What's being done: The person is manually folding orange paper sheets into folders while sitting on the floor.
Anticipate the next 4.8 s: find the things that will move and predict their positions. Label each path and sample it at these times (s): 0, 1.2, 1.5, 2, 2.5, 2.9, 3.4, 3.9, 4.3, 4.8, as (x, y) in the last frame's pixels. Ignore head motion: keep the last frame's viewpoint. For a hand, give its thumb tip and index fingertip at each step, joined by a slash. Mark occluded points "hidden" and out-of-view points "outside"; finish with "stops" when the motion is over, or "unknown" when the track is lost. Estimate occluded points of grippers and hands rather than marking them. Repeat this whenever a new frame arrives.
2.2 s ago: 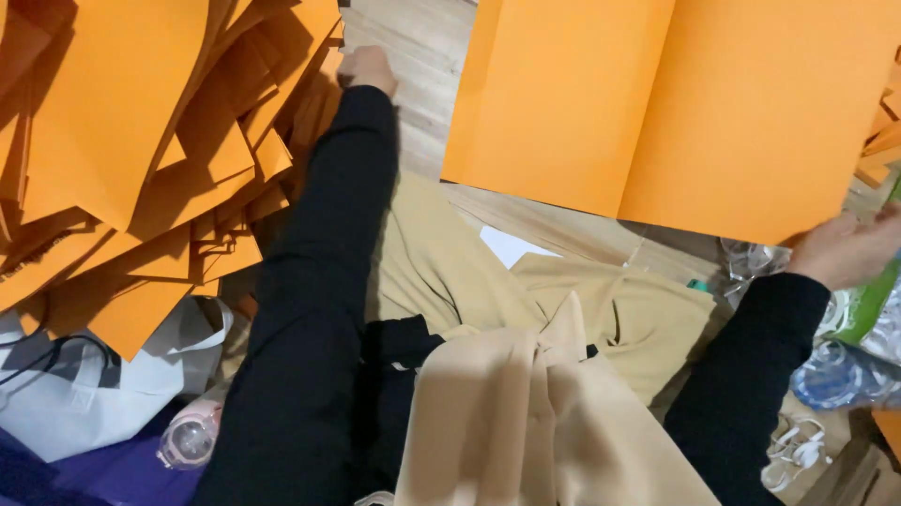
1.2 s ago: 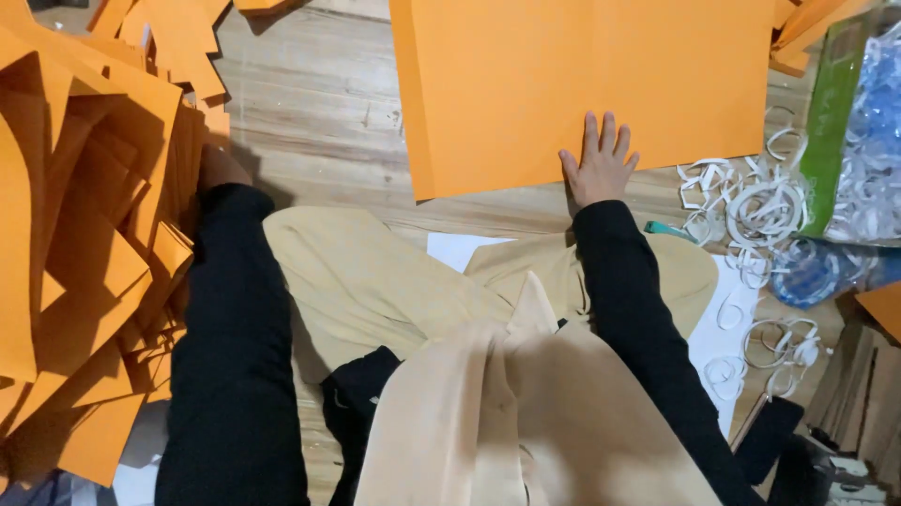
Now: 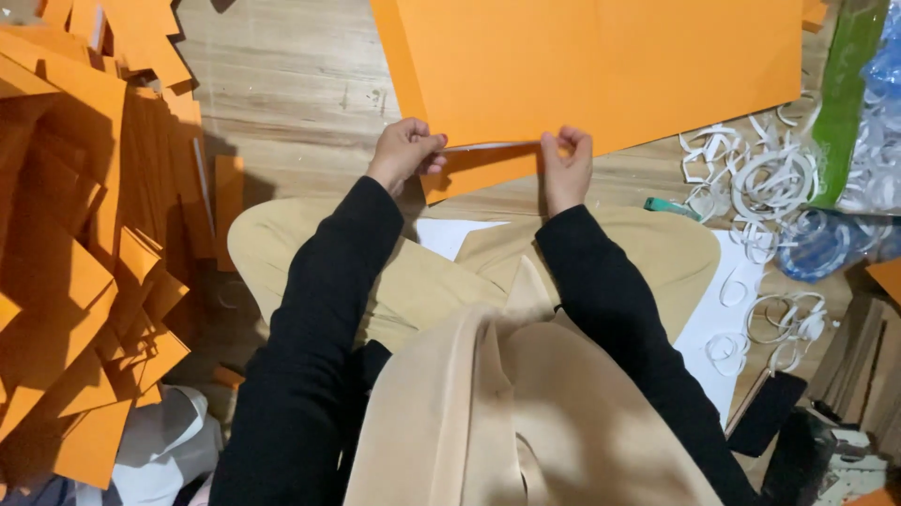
large creased orange paper sheet: (598, 63) (598, 63) (598, 63) (598, 63) (598, 84) (616, 88) (627, 87) stops
narrow orange paper strip: (493, 139) (505, 150) (492, 112) (561, 115) (544, 163) (528, 158) (541, 156) (536, 157) stops
white tape backing strip: (489, 145) (493, 150) (747, 147) hidden hidden hidden hidden hidden hidden hidden
left hand: (444, 139)/(433, 139) (453, 143)/(453, 139) (429, 125)/(424, 128) (512, 195)/(503, 178) (432, 155)/(418, 136) (450, 145)/(438, 146) (464, 135)/(460, 145) (471, 178)/(465, 131) (479, 177)/(466, 123) (479, 175)/(464, 123)
right hand: (544, 137)/(550, 138) (508, 143)/(506, 145) (759, 170)/(752, 166) (559, 114)/(541, 103) (530, 164)/(542, 166) (502, 172)/(539, 159) (520, 164)/(557, 155) (513, 167)/(546, 164) (513, 166)/(532, 157) (511, 168)/(527, 153)

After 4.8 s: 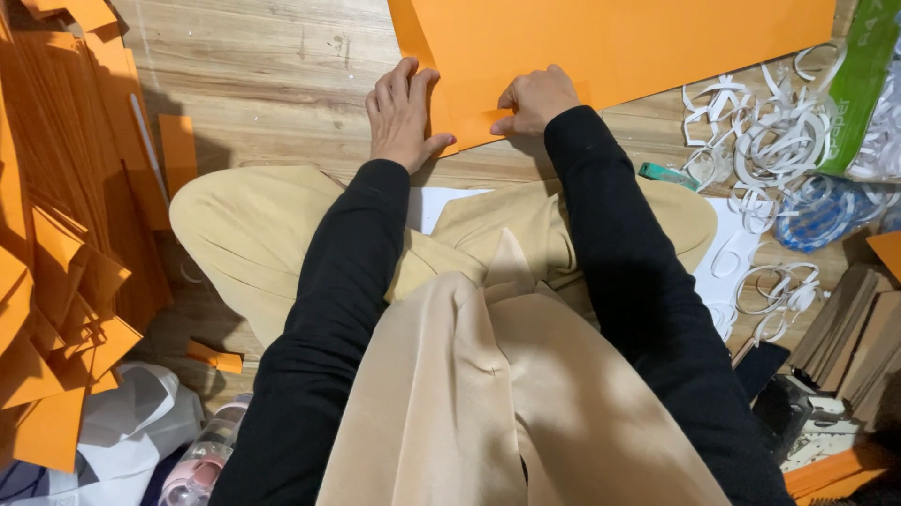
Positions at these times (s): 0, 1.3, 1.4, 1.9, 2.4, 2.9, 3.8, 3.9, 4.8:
large creased orange paper sheet: (615, 42) (620, 41) (622, 40) (626, 40) (612, 36) (612, 36) (612, 36) (612, 36) (573, 29)
narrow orange paper strip: (512, 121) (508, 117) (509, 117) (508, 118) (508, 111) (527, 105) (514, 109) (514, 109) (521, 107)
small green stapler: (667, 174) (667, 174) (667, 174) (667, 174) (667, 174) (667, 174) (667, 174) (667, 174) (479, 136)
left hand: (452, 139)/(433, 79) (467, 149)/(435, 79) (465, 148)/(434, 79) (461, 150)/(434, 80) (469, 161)/(487, 118) (479, 164)/(500, 132) (471, 163)/(483, 131) (462, 160)/(470, 135) (461, 121)/(463, 113)
right hand: (488, 130)/(507, 113) (486, 127)/(502, 105) (486, 127)/(502, 106) (487, 127)/(503, 112) (485, 121)/(500, 108) (547, 108)/(576, 102) (501, 145)/(507, 114) (522, 151)/(531, 115) (491, 143)/(494, 141)

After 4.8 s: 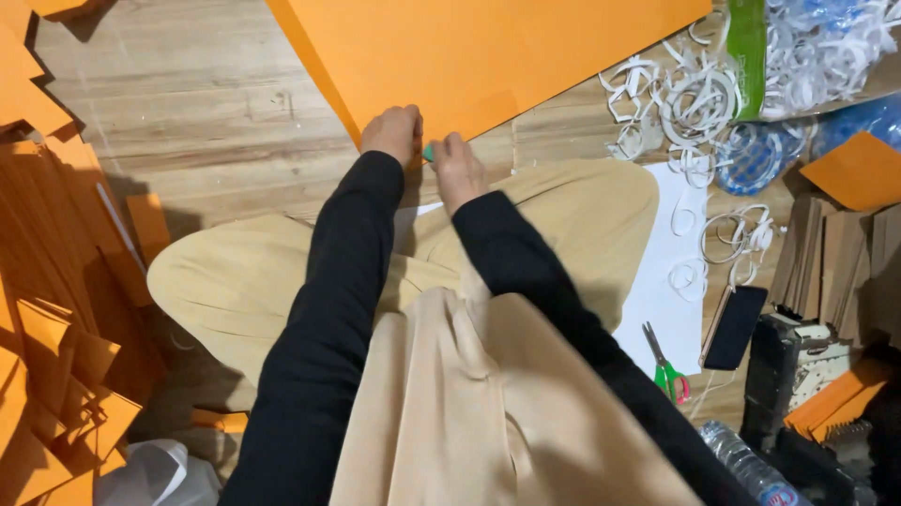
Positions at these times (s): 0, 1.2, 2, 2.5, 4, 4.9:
large creased orange paper sheet: (479, 42) (368, 50) (409, 15) outside (319, 37) (330, 42)
narrow orange paper strip: (465, 121) (451, 88) hidden hidden hidden hidden
small green stapler: (431, 153) (423, 165) (615, 118) stops
left hand: (414, 145)/(414, 136) (418, 146)/(412, 139) (264, 78)/(266, 22) unknown
right hand: (444, 157)/(447, 156) (428, 172)/(433, 159) (497, 16)/outside outside (460, 94)/(470, 51) (468, 117)/(478, 68)

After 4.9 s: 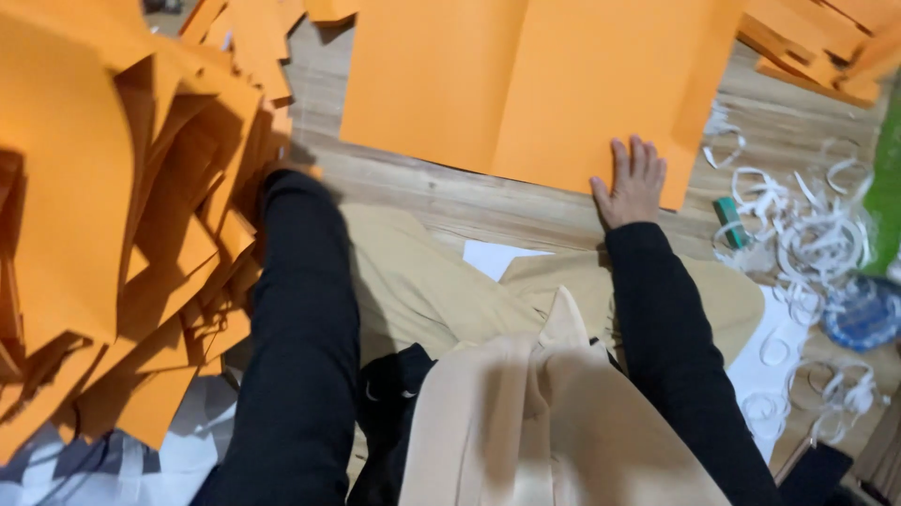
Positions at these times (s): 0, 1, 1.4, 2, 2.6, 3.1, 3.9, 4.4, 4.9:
narrow orange paper strip: hidden (544, 182) (556, 174) (565, 174) (567, 179) (564, 187) (570, 172) (568, 179) (567, 199)
white tape backing strip: hidden (540, 192) (557, 186) (568, 185) (571, 191) (571, 198) (576, 181) (576, 187) (578, 200)
left hand: (297, 167)/(290, 155) (504, 176)/(503, 167) (512, 180)/(507, 167) (514, 189)/(520, 171) (514, 194)/(519, 173) (511, 197)/(517, 179) (526, 194)/(532, 175) (521, 198)/(529, 176) (514, 197)/(529, 176)
right hand: (591, 179)/(615, 141) (583, 180)/(593, 167) (529, 199)/(529, 192) (529, 194)/(533, 193) (528, 197)/(534, 199) (524, 198)/(533, 206) (547, 200)/(550, 200) (534, 209)/(539, 206) (541, 205)/(549, 205)

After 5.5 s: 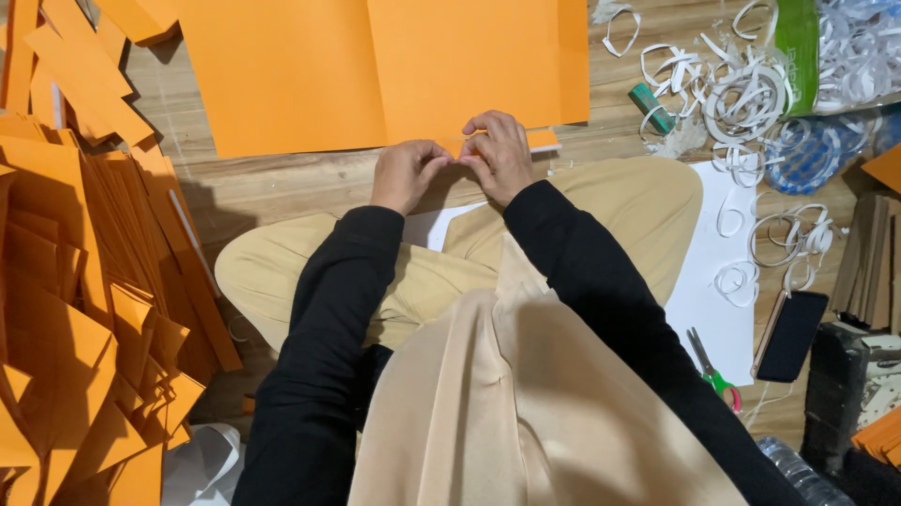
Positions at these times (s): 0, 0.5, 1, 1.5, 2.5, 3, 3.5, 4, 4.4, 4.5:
large creased orange paper sheet: (377, 63) (377, 63) (377, 63) (377, 63) (377, 63) (377, 63) (377, 63) (393, 47) (406, 33) (402, 34)
narrow orange paper strip: (497, 145) (491, 143) (478, 128) (490, 148) (471, 99) (480, 119) (466, 123) (472, 125) (479, 113) (479, 115)
white tape backing strip: (500, 155) (496, 152) (491, 133) (490, 162) (692, 96) hidden hidden hidden hidden hidden
left hand: (447, 159)/(448, 160) (441, 158)/(432, 138) (440, 159)/(433, 136) (437, 164)/(436, 138) (408, 126)/(417, 114) (447, 154)/(459, 129) (460, 145)/(451, 129) (488, 127)/(467, 135) (491, 116)/(476, 126) (490, 118)/(477, 127)
right hand: (457, 158)/(469, 159) (456, 158)/(467, 157) (444, 163)/(450, 160) (444, 165)/(450, 164) (710, 113)/(717, 103) (471, 134)/(468, 128) (493, 122)/(506, 77) (575, 76)/(569, 69) (554, 68)/(570, 57) (543, 74)/(563, 56)

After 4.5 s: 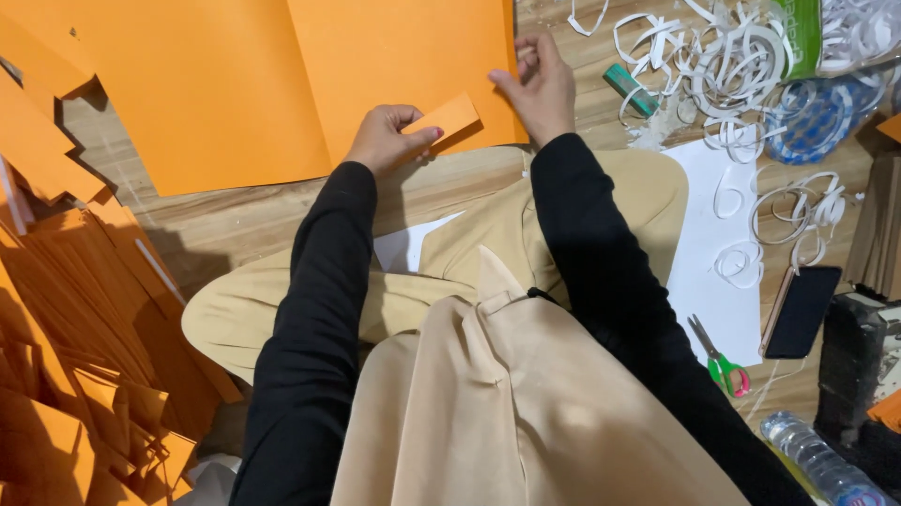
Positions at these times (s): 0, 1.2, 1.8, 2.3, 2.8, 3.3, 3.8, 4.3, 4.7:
narrow orange paper strip: (429, 129) (427, 139) (425, 139) (419, 139) (414, 143) (411, 143) (426, 146) stops
left hand: (441, 131)/(428, 143) (457, 144)/(434, 147) (453, 146)/(430, 147) (453, 145)/(432, 145) (454, 147)/(435, 131) (454, 153)/(424, 132) (417, 159)/(404, 142) (381, 164)/(360, 154) (379, 162)/(359, 156)
right hand: (494, 73)/(514, 51) (487, 127)/(492, 63) (481, 131)/(491, 65) (471, 138)/(489, 66) (464, 142)/(488, 65) stops

